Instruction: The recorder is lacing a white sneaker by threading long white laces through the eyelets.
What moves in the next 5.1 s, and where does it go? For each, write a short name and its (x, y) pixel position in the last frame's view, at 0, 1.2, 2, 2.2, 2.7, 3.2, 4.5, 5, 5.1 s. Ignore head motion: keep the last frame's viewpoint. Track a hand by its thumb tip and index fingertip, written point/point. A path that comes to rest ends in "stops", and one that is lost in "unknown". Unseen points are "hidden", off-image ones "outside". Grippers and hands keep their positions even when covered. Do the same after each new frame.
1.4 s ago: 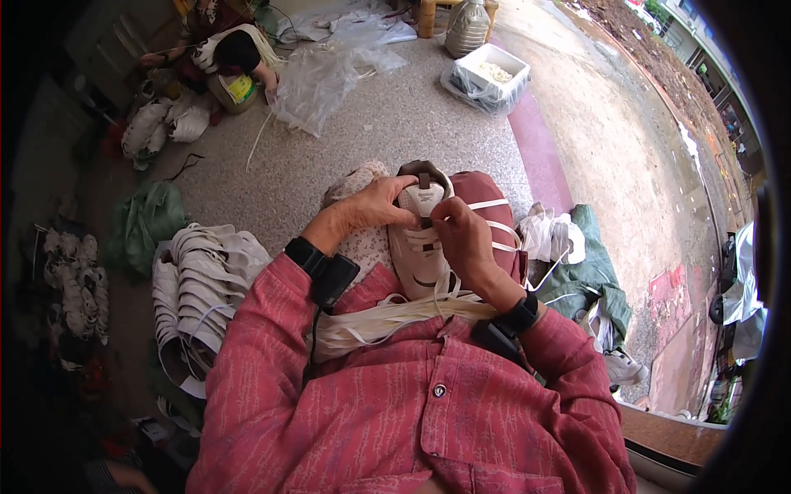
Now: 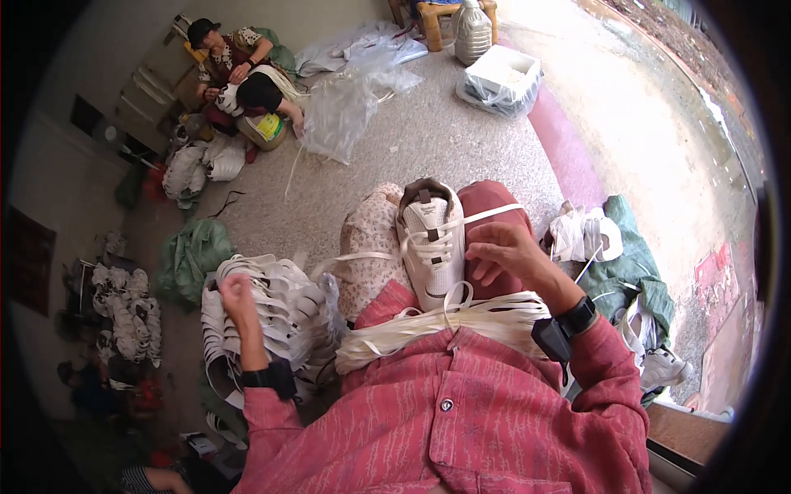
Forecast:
left hand: (241, 275)/(239, 275) (274, 273)/(280, 266) (346, 245)/(342, 229) (436, 218)/(438, 208) (445, 223)/(446, 217) (446, 223)/(449, 220) (311, 190)/(307, 189) (404, 207)/(405, 186) (433, 220)/(436, 206)
right hand: (474, 251)/(470, 246) (614, 203)/(607, 191) (579, 184)/(576, 184) (489, 207)/(486, 203) (467, 229)/(466, 226) (461, 227)/(461, 220) (475, 214)/(468, 213) (491, 228)/(475, 206) (496, 230)/(480, 207)

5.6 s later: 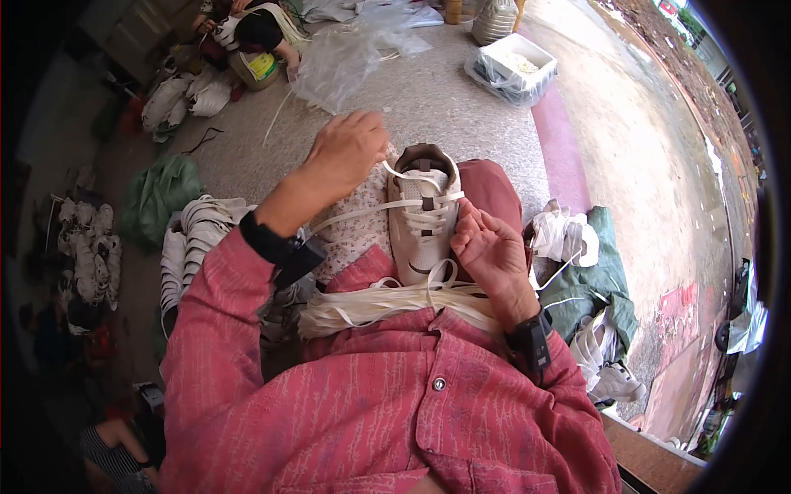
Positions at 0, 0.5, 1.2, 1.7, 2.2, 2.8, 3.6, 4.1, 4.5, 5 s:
white shoelace: (426, 203) (416, 203) (407, 206) (410, 211) (414, 223) (414, 224) (426, 212) (429, 203) (434, 190) (436, 190)
left hand: (385, 155)/(376, 148) (306, 194)/(321, 183) (198, 197)/(212, 182) (374, 195)/(374, 194) (403, 203)/(398, 203) (395, 188)/(397, 178) (407, 220)/(404, 199) (412, 216)/(400, 209) (414, 215)/(403, 217) (429, 169)/(431, 166)
right hand: (485, 214)/(466, 196) (465, 187)/(459, 172) (442, 160)/(439, 155) (422, 203)/(427, 201) (419, 209)/(423, 209) (426, 207)/(428, 205) (455, 157)/(445, 158) (461, 116)/(447, 117) (586, 120)/(579, 111) (572, 108)/(559, 97)

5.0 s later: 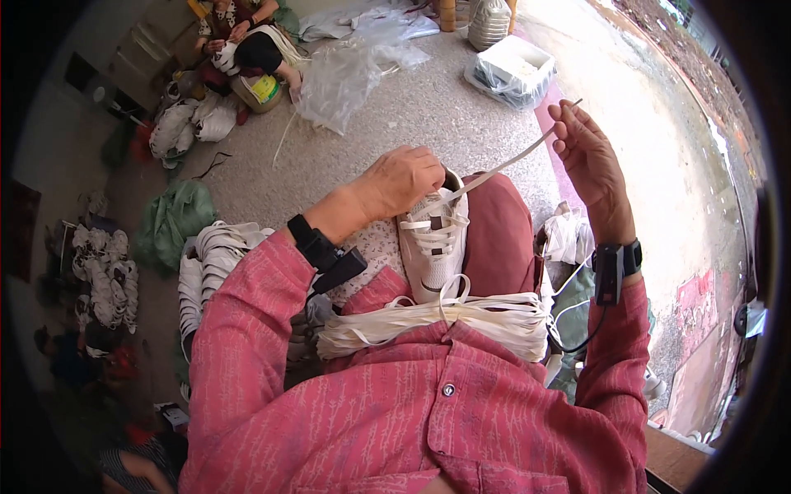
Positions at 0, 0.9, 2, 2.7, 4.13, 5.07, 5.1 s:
white shoelace: (442, 207) (429, 210) (417, 211) (427, 167) (434, 212) (446, 218) (446, 218)
left hand: (434, 187)/(437, 184) (378, 185)/(385, 171) (283, 129)/(310, 99) (457, 108)/(473, 108) (281, 211)/(285, 196) (445, 195)/(447, 194) (445, 198)/(447, 195)
right hand: (572, 113)/(558, 102) (591, 97)/(572, 83) (571, 106)/(545, 91) (409, 216)/(396, 204) (566, 176)/(555, 171) (474, 212)/(471, 222) (474, 211)/(471, 222)

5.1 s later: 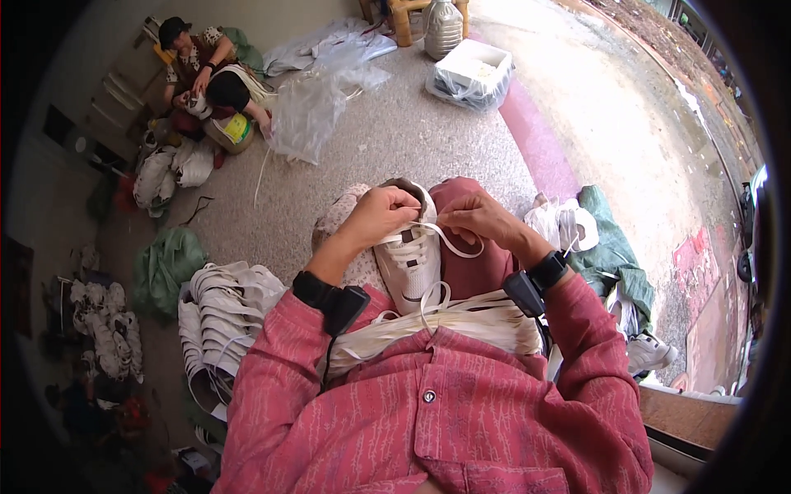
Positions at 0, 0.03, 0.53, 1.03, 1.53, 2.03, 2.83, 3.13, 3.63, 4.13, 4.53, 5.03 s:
white shoelace: (418, 230) (418, 230) (417, 232) (416, 231) (400, 224) (398, 229) (391, 226) (389, 230) (377, 222) (391, 220) (366, 220) (367, 228)
left hand: (414, 209)/(416, 207) (414, 211)/(416, 208) (416, 220)/(419, 208) (418, 218)/(417, 213) (324, 197)/(320, 200) (286, 229)/(294, 218) (237, 229)/(241, 214) (245, 221)/(254, 203) (213, 204)/(219, 192) (232, 205)/(236, 200) (218, 208)/(227, 202) (223, 225)/(236, 219)
right hand: (443, 220)/(443, 230) (443, 219)/(443, 230) (433, 216)/(432, 228) (427, 207)/(429, 220) (433, 190)/(424, 198) (437, 221)/(433, 209) (414, 197)/(418, 197) (433, 197)/(418, 194) (438, 215)/(438, 205) (431, 212)/(428, 201) (421, 224)/(423, 215) (416, 219)/(420, 213)

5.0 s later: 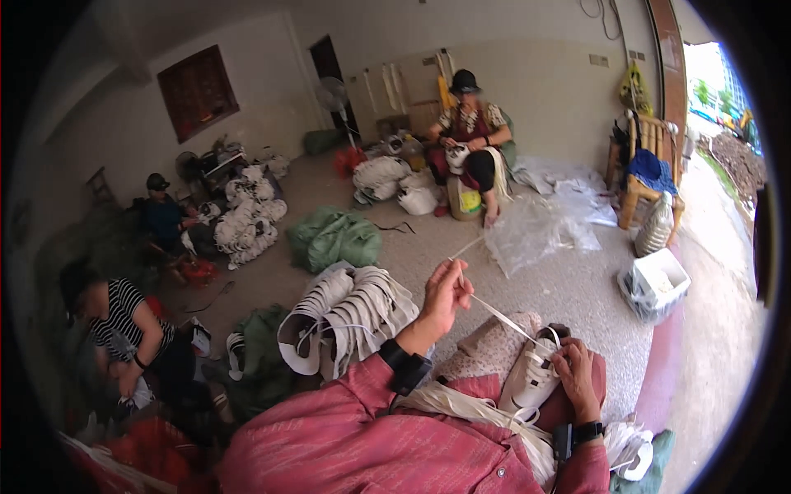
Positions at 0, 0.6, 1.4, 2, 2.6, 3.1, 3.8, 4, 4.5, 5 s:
white shoelace: (529, 340) (545, 352) (543, 346) (545, 344) (543, 344) (541, 343) (546, 353) stops
left hand: (455, 262)/(464, 266) (520, 324)/(527, 326) (511, 315)/(517, 325) (483, 277)/(494, 281) (480, 274)/(492, 276) (489, 279)/(499, 281) (508, 309)/(500, 296) (521, 347)/(523, 357) (536, 334)/(543, 337) (543, 335)/(531, 346)
right hand: (556, 359)/(560, 358) (558, 362)/(565, 360) (568, 359)/(566, 357) (568, 364)/(569, 361) (569, 369)/(573, 370) (566, 367)/(570, 369) (559, 366)/(567, 365) (569, 361)/(570, 352) (573, 354)/(566, 358) (558, 368)/(560, 367)

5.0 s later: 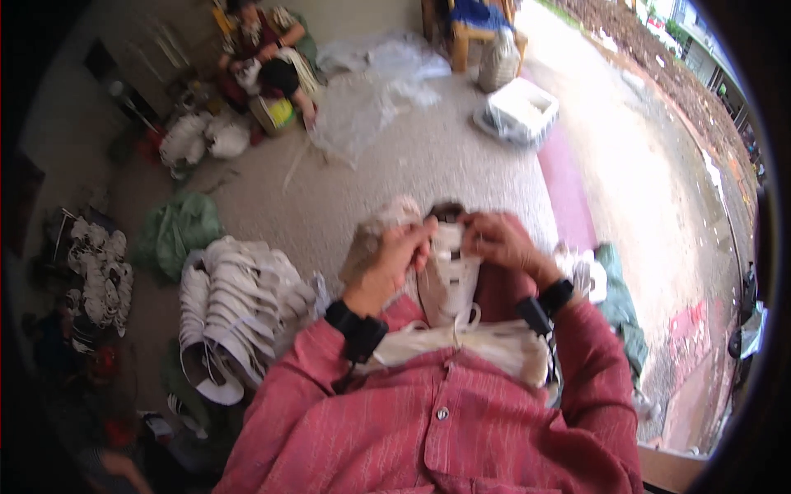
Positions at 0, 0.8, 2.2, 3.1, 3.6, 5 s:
left hand: (430, 222)/(424, 240) (417, 229)/(427, 225) (420, 218)/(434, 223) (374, 203)/(387, 200) (331, 206)/(344, 204) (411, 218)/(413, 216)

